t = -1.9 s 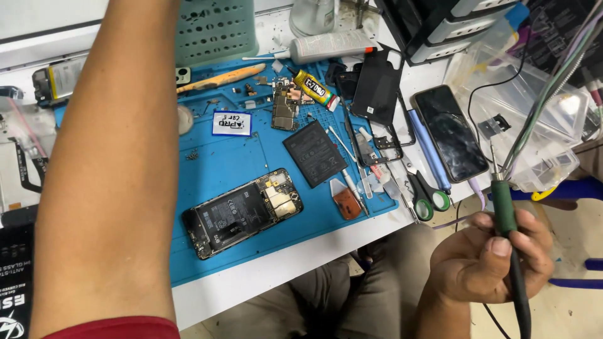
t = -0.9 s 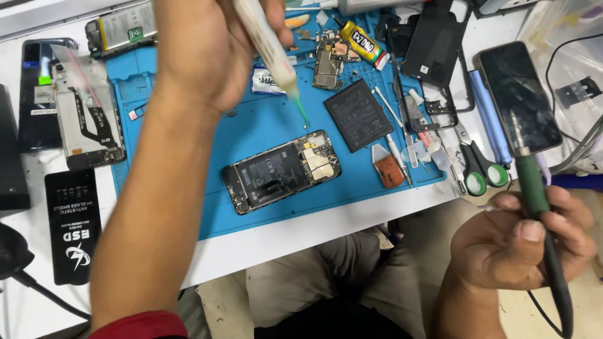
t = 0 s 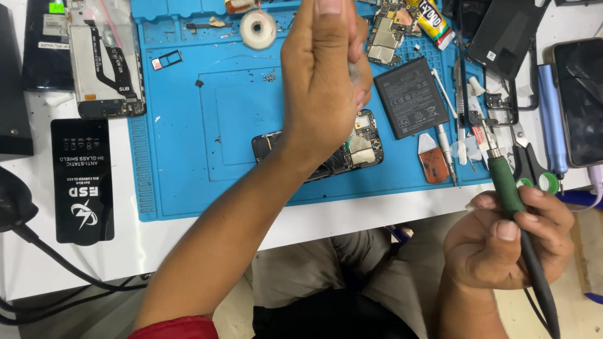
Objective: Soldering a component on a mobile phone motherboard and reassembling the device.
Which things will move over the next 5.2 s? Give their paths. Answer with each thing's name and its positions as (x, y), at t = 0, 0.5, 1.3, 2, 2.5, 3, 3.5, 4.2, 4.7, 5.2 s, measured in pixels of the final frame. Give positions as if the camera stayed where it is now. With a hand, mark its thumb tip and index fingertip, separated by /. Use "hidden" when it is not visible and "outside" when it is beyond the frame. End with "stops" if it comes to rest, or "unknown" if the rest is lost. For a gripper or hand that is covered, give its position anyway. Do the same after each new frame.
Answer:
green and black soldering iron: (515, 217) (499, 217) (501, 221) (501, 220) (499, 220) (498, 221) (498, 222) (498, 222) (497, 221) (497, 216)
left hand: (328, 6)/(351, 45) (331, 21)/(353, 50) (341, 33)/(368, 22) (351, 31)/outside (350, 32)/outside (351, 32)/outside (342, 32)/(366, 17) (336, 34)/(366, 37) (322, 34)/(348, 53) (287, 9)/(317, 43)
right hand: (511, 224)/(524, 222) (495, 225)/(509, 221) (494, 227)/(509, 222) (495, 227)/(510, 222) (495, 226)/(510, 222) (494, 225)/(507, 221) stops

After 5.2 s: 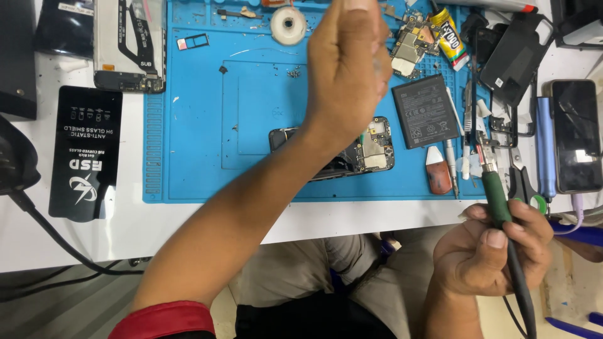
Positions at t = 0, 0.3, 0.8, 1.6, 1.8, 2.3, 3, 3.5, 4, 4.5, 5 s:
green and black soldering iron: (504, 229) (505, 229) (518, 228) (508, 225) (494, 223) (472, 201) (449, 200) (448, 206) (447, 212) (429, 220) (425, 220)
left hand: (356, 6)/(371, 43) outside unknown
right hand: (500, 235)/(510, 233) (501, 234)/(508, 229) (511, 232)/(514, 224) (506, 232)/(515, 223) (491, 228)/(499, 220) (458, 184)/(476, 189) (430, 183)/(448, 186) (428, 189)/(447, 189) (426, 196)/(447, 197) (408, 203)/(430, 208) (401, 203)/(424, 208)

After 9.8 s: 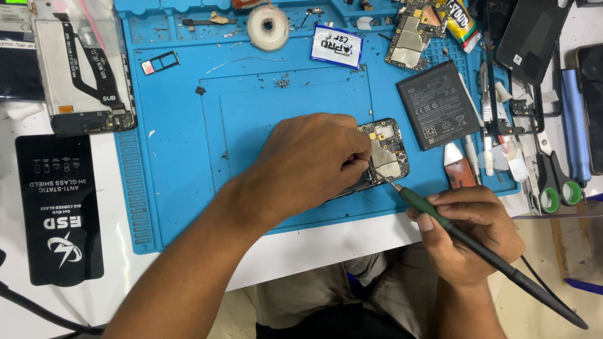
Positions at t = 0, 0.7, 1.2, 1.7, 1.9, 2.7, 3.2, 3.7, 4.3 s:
green and black soldering iron: (449, 227) (448, 227) (448, 227) (451, 227) (451, 228) (456, 228) (477, 226) (480, 224) (484, 222)
left hand: (359, 157)/(349, 171) (358, 157)/(351, 171) (359, 158)/(352, 172) (359, 158)/(353, 171) (358, 158)/(352, 172) (354, 161)/(350, 177) (365, 163)/(362, 173) (360, 161)/(358, 172) (361, 161)/(353, 181)
right hand: (423, 213)/(444, 212) (421, 212)/(443, 213) (422, 212)/(444, 213) (424, 212)/(447, 213) (424, 213)/(445, 213) (430, 213)/(451, 212) (462, 212)/(479, 216) (466, 211)/(482, 214) (472, 213)/(484, 211)

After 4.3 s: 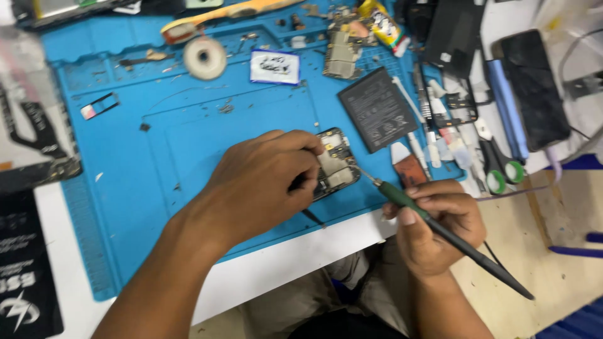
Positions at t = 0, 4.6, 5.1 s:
left hand: (305, 175)/(300, 195) (178, 267)/(177, 257) (226, 237)/(222, 231)

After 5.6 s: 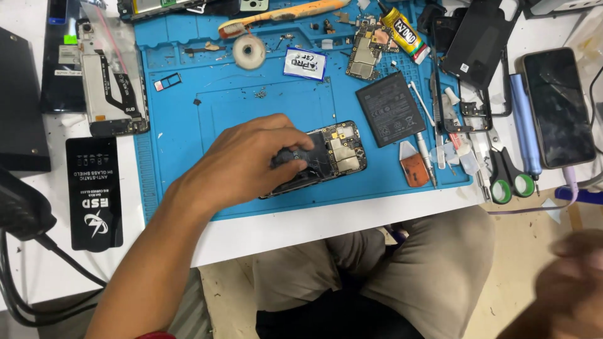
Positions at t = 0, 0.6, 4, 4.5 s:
left hand: (301, 163)/(312, 148) (311, 154)/(318, 145) (278, 122)/(276, 108) (292, 132)/(293, 121)
right hand: (580, 239)/(554, 240) (382, 220)/(385, 214) unknown

